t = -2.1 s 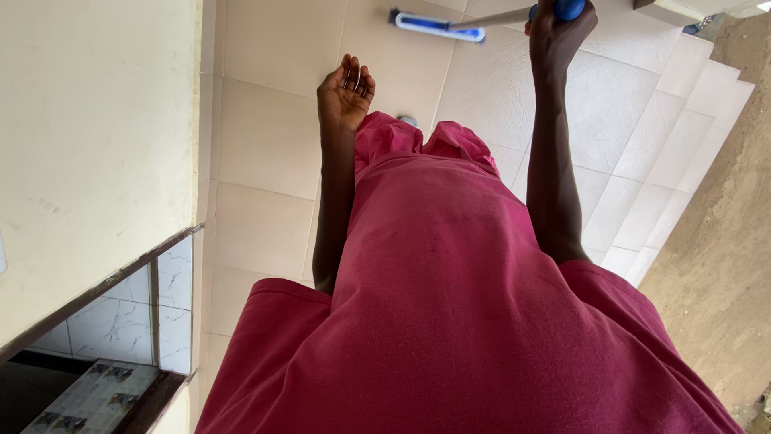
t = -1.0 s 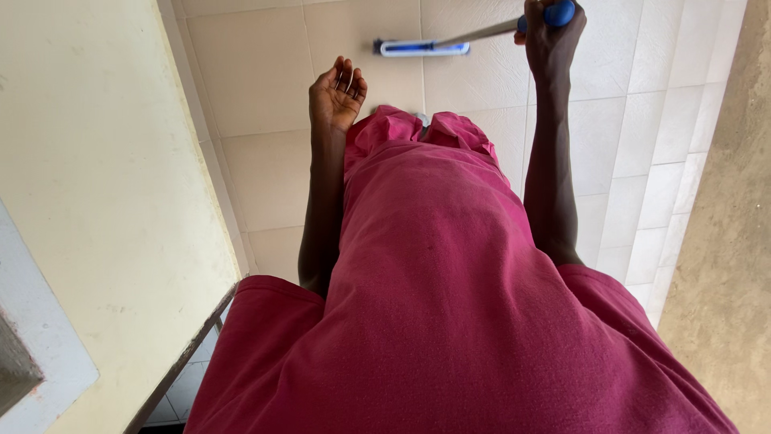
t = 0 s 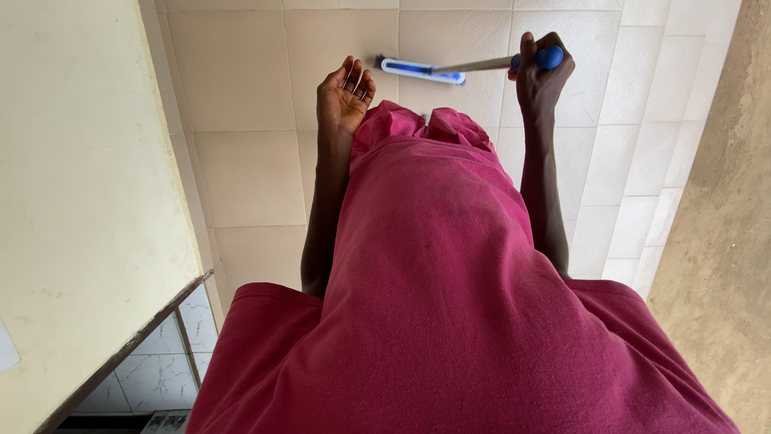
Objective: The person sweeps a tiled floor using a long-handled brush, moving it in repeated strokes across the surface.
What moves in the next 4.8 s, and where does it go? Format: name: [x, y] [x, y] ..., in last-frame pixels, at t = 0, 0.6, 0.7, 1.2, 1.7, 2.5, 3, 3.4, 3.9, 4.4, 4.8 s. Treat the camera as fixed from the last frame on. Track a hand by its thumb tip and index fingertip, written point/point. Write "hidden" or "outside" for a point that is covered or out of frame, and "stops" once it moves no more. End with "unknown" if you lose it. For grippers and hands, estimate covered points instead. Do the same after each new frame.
blue and white long-handled brush: [466, 66] [497, 108] [498, 126] [524, 37] [513, 102] [584, 42] [603, 142] [641, 85] [620, 95] [638, 117] [717, 61]
left hand: [342, 68]/[351, 59] [389, 92]/[397, 83] [392, 86]/[400, 76] [394, 78]/[402, 69] [402, 64]/[411, 59] [423, 74]/[432, 67] [479, 100]/[486, 92] [502, 102]/[509, 95] [505, 90]/[512, 83] [528, 75]/[535, 70] [560, 86]/[565, 80]
right hand: [529, 35]/[528, 56] [540, 118]/[540, 121] [549, 124]/[548, 128] [568, 35]/[566, 43] [546, 121]/[549, 126] [606, 60]/[606, 65] [657, 148]/[653, 153] [703, 81]/[695, 87] [646, 120]/[648, 124] [734, 100]/[722, 112] [732, 85]/[732, 92]

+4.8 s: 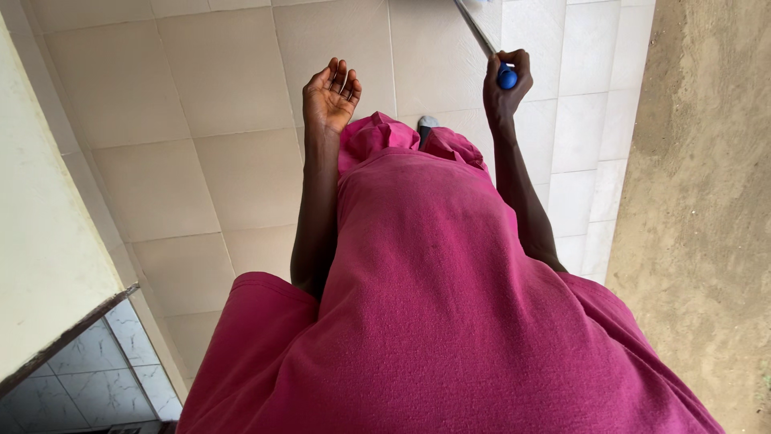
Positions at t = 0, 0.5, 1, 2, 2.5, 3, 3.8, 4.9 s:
blue and white long-handled brush: [475, 27] [511, 122] [551, 53] [542, 153] [510, 235] [522, 185] [514, 244] [483, 255]
left hand: [328, 68]/[336, 61] [395, 89]/[402, 83] [410, 107]/[419, 101] [401, 191]/[409, 182] [401, 218]/[408, 209] [402, 219]/[409, 209] [411, 247]/[417, 237] [398, 279]/[402, 270]
right hand: [496, 51]/[499, 59] [577, 114]/[577, 126] [569, 58]/[568, 71] [585, 154]/[583, 160] [554, 251]/[556, 258] [577, 181]/[577, 175] [565, 225]/[565, 231] [521, 234]/[524, 236]

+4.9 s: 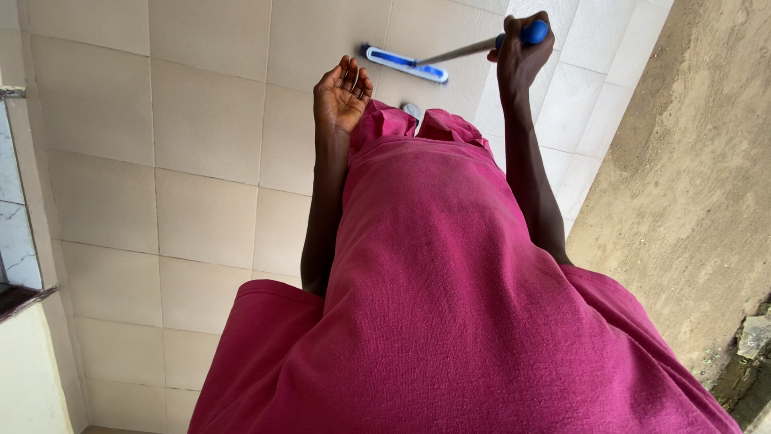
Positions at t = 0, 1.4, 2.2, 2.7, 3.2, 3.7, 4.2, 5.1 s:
blue and white long-handled brush: [455, 53] outside [336, 24] outside [287, 28] outside outside outside
left hand: [339, 66]/[348, 58] [229, 63]/[239, 54] [214, 43]/[224, 32] [202, 36]/[212, 25] [192, 38]/[201, 27] [121, 16]/[131, 7] outside [30, 16]/[42, 5]
right hand: [513, 17]/[515, 28] outside outside outside outside outside [204, 8]/[209, 11] outside

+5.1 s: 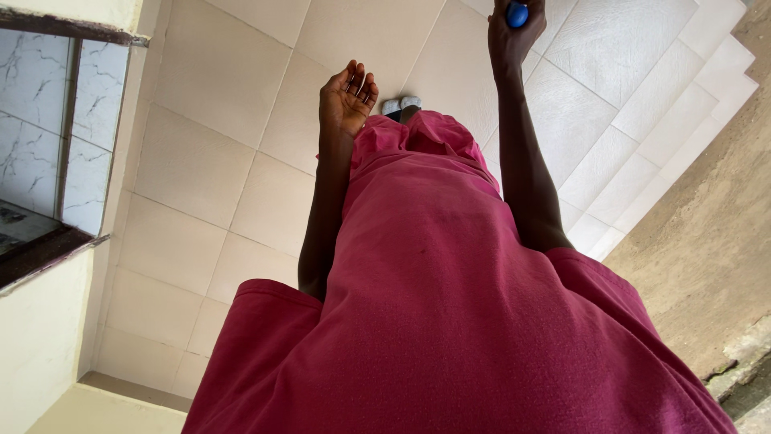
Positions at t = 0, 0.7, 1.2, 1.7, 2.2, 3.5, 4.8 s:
blue and white long-handled brush: [514, 12] [433, 45] outside outside outside outside outside
left hand: [345, 70]/[355, 62] [317, 43]/[326, 33] [306, 48]/[316, 37] outside outside outside outside
right hand: outside/[506, 2] [478, 0]/[483, 16] outside outside outside outside outside

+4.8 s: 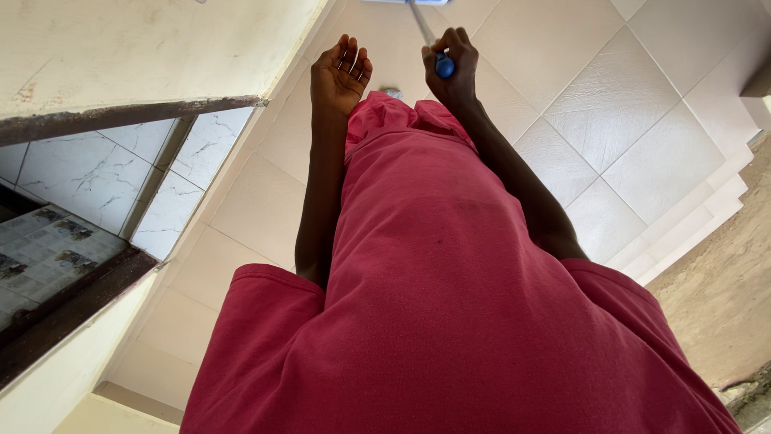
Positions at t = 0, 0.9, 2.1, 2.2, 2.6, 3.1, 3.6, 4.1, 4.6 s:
blue and white long-handled brush: [423, 23] [454, 122] [457, 228] [436, 221] [421, 253] [490, 261] [446, 283] [506, 278] [459, 315]
left hand: [337, 47]/[346, 37] [347, 161]/[354, 151] [317, 208]/[326, 201] [318, 211]/[326, 203] [327, 216]/[337, 210] [343, 217]/[353, 213] [363, 223]/[373, 218] [381, 241]/[390, 235] [403, 262]/[413, 257]
right hand: [429, 48]/[440, 52] [451, 116]/[456, 120] [449, 216]/[455, 226] [448, 226]/[453, 235] [477, 260]/[476, 267] [490, 249]/[488, 257] [491, 293]/[488, 300] [521, 284]/[518, 289] [491, 335]/[489, 341]

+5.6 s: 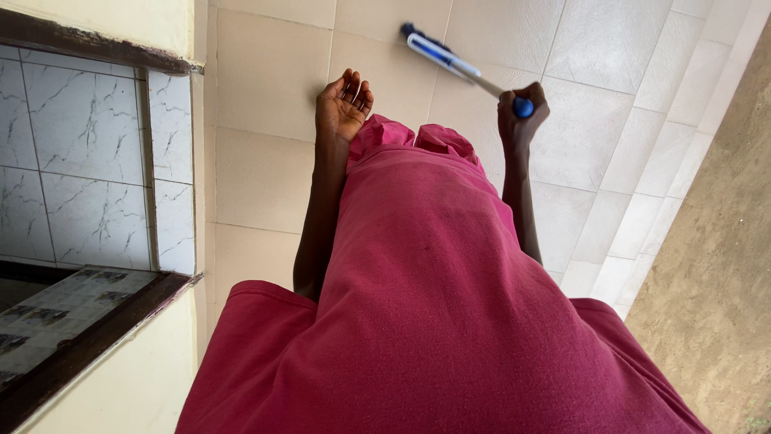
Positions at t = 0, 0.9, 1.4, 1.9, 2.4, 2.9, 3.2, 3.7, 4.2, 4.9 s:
blue and white long-handled brush: [475, 77] [528, 23] [511, 104] [587, 2] [575, 59] [649, 21] outside [637, 87] [726, 30] [730, 115]
left hand: [342, 78]/[351, 71] [372, 64]/[381, 58] [410, 30]/[420, 25] [437, 14]/[446, 11] outside outside outside [506, 12]/[515, 10] [557, 47]/[566, 41] [623, 51]/[630, 46]
right hand: [513, 93]/[515, 101] [575, 37]/[571, 52] [574, 111]/[573, 120] [650, 15]/[645, 28] [614, 86]/[615, 92] [739, 5]/[718, 31] [692, 18]/[687, 34] [705, 93]/[699, 101] outside outside

